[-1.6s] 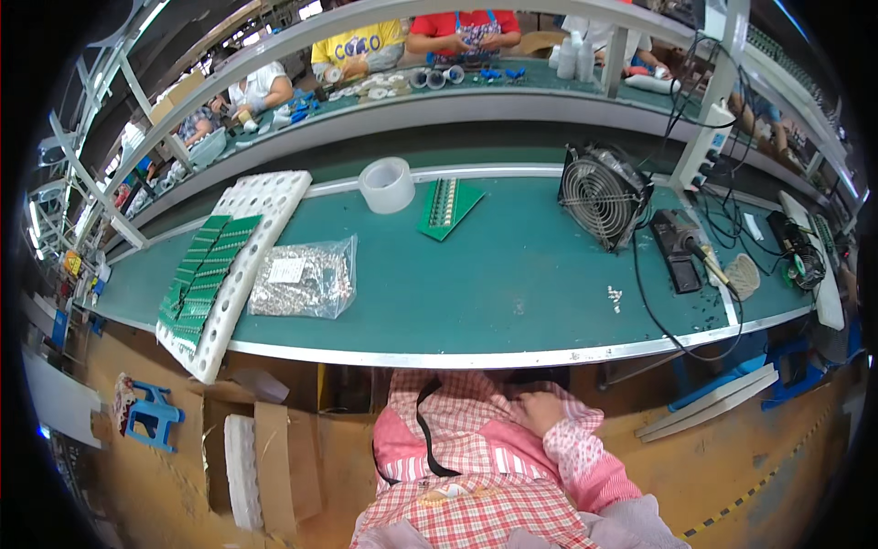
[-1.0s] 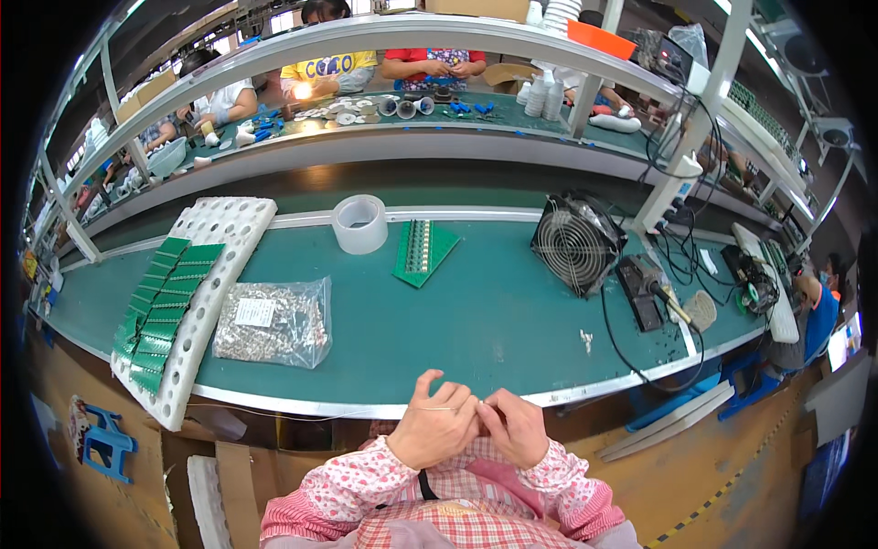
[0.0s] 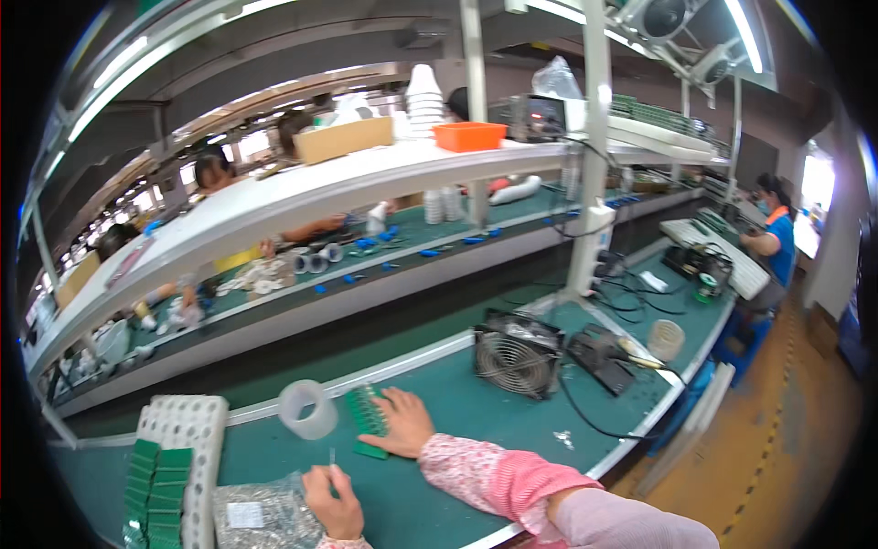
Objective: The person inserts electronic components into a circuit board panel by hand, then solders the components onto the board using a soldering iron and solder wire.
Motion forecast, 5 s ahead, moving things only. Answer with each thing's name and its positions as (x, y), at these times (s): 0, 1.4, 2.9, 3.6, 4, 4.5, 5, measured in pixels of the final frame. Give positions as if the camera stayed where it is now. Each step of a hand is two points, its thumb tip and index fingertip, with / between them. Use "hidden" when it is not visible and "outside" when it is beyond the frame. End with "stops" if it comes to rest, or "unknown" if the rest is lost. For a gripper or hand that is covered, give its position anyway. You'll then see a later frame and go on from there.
green circuit board panel with connectors: (366, 410) (376, 407) (461, 474) (472, 481) (446, 477) (455, 505) (448, 506)
soldering iron: (637, 360) (637, 360) (637, 360) (631, 350) (651, 407) (500, 492) (508, 503)
thin solder wire: (332, 463) (370, 467) (370, 463) (405, 480) (391, 490) (393, 536) outside
left hand: (331, 465)/(336, 479) (373, 469)/(369, 481) (418, 448)/(416, 452) (480, 484)/(458, 446) (455, 485)/(428, 461) (451, 518)/(426, 503) (483, 541)/(467, 544)
right hand: (367, 435)/(377, 396) (384, 432)/(396, 400) outside (639, 340)/(625, 340) (660, 398)/(654, 397) (499, 511)/(487, 495) (507, 529)/(503, 518)

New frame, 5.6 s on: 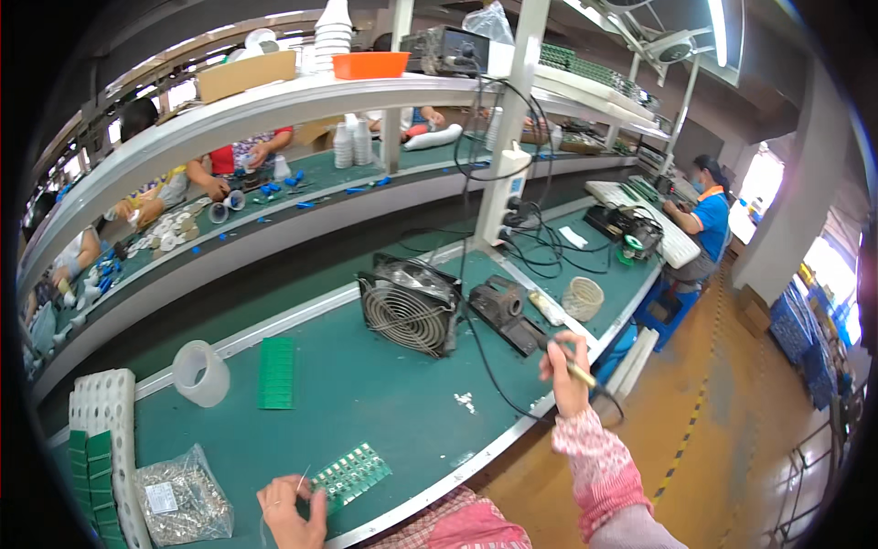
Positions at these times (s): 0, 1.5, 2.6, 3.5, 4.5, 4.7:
green circuit board panel with connectors: (350, 476) (356, 471) (354, 448) (350, 452) stops
soldering iron: (565, 360) (534, 311) stops
thin solder wire: (279, 500) (284, 529) (292, 462) (291, 469) stops
small metal component: hidden hidden (460, 391) (359, 407) (347, 412) hidden
left hand: (314, 495)/(300, 496) (323, 515)/(326, 531) (352, 432)/(344, 413) (342, 424)/(340, 416) (362, 442)/(342, 423) (353, 439)/(337, 422)
right hand: (550, 345)/(555, 340) (383, 480)/(385, 455) (466, 396)/(466, 390) (363, 405)/(362, 406) (349, 409)/(351, 409) (403, 417)/(407, 401)

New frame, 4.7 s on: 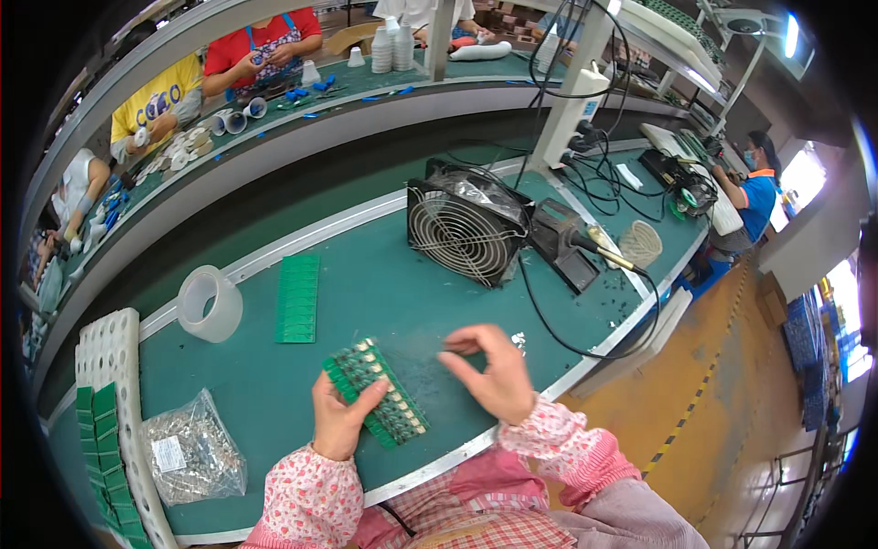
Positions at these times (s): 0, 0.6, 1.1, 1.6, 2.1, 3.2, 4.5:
green circuit board panel with connectors: (376, 393) (359, 399) (370, 389) (368, 394) (367, 400) (351, 379) (364, 381)
small metal component: hidden (509, 334) (462, 340) (381, 351) (375, 354) hidden hidden
small metal component: hidden hidden hidden hidden hidden (508, 328) (429, 348)
left hand: (386, 381)/(367, 359) (363, 389)/(349, 369) (377, 373)/(366, 355) (379, 382)/(363, 362) (383, 387)/(366, 363) (345, 355)/(344, 350) (382, 371)/(376, 357)
right hand: (445, 356)/(452, 338) (513, 345)/(512, 333) (464, 343)/(466, 337) (384, 350)/(379, 355) (379, 356)/(380, 358) (511, 341)/(515, 332) (440, 351)/(443, 348)

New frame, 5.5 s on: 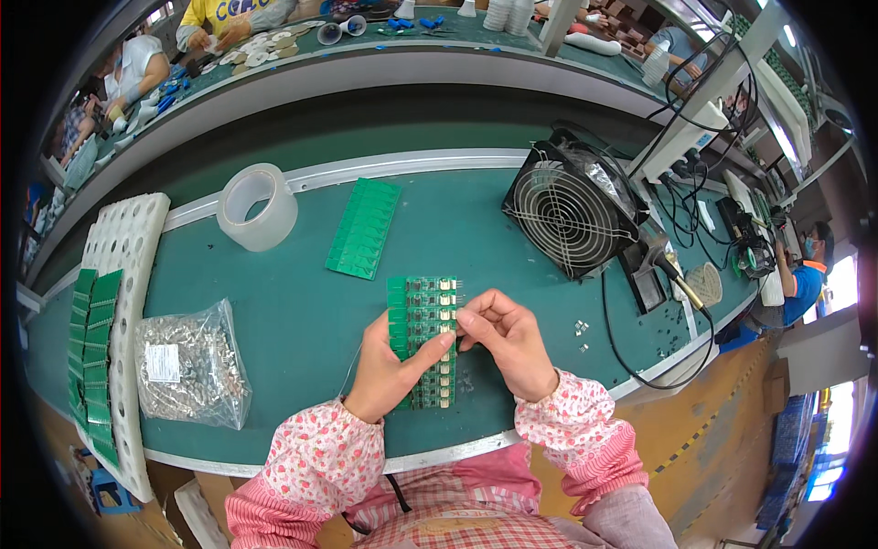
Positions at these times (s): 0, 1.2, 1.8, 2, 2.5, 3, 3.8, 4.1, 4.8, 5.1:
small metal component: hidden hidden hidden (561, 317) (455, 321) (452, 328) hidden hidden hidden hidden
small metal component: hidden hidden hidden hidden hidden hidden (562, 331) (495, 338) (457, 327) (458, 330)
right hand: (462, 315)/(461, 319) (573, 333)/(580, 328) (559, 334)/(562, 330) (563, 324)/(568, 319) (461, 323)/(455, 321) (457, 329)/(456, 326) (568, 338)/(574, 329) (504, 340)/(503, 331) (460, 330)/(457, 328) (461, 332)/(458, 330)

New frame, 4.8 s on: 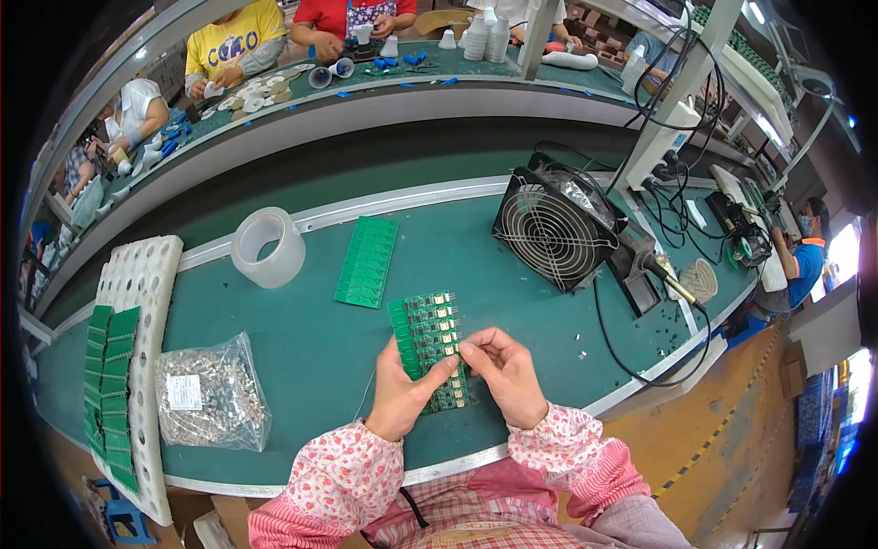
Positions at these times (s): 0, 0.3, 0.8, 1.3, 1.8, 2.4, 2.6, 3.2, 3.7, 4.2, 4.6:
small metal component: hidden hidden hidden hidden (573, 334) (512, 338) (498, 344) (461, 353) hidden hidden hidden
small metal component: hidden hidden hidden hidden hidden hidden (578, 344) (578, 344) (574, 344) (570, 345) (472, 352)
right hand: (462, 348)/(459, 347) (463, 350)/(461, 349) (460, 353)/(463, 350) (464, 347)/(465, 340) (578, 345)/(579, 337) (519, 347)/(523, 343) (501, 349)/(506, 347) (465, 355)/(468, 353) (518, 356)/(527, 341) (573, 352)/(575, 340) (485, 350)/(483, 342)

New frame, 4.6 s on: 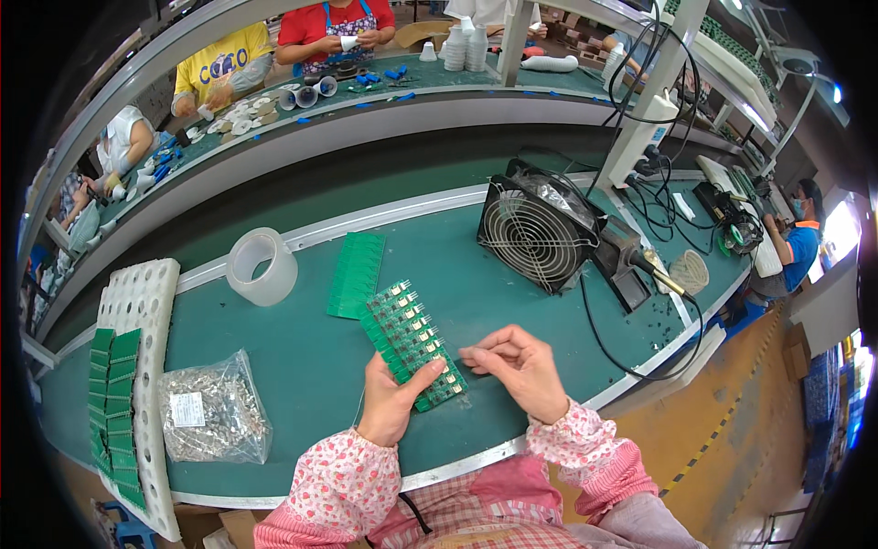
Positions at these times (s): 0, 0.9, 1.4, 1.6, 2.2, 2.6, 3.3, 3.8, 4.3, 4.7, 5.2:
green circuit board panel with connectors: (413, 346) (414, 351) (385, 345) (373, 351) (396, 305) (391, 291) (390, 303) (391, 306) (386, 310) (385, 309) (376, 317)
thin solder wire: (359, 404) (363, 406) (342, 412) (332, 420) hidden hidden hidden hidden hidden hidden hidden
left hand: (439, 362)/(425, 341) (447, 369)/(434, 349) (420, 370)/(403, 349) (405, 372)/(400, 352) (428, 342)/(416, 325) (429, 332)/(422, 318) (423, 328)/(419, 316) (421, 337)/(413, 323) (421, 340)/(411, 325) (417, 338)/(409, 327) (405, 341)/(397, 327)
right hand: (475, 355)/(473, 347) (455, 357)/(454, 353) (435, 372)/(433, 374) (419, 375)/(420, 373) (252, 399)/(244, 382) (243, 432)/(204, 384) (218, 430)/(198, 395) (208, 388)/(213, 376) (215, 364)/(221, 383) (209, 374)/(214, 394) (241, 345)/(238, 365)

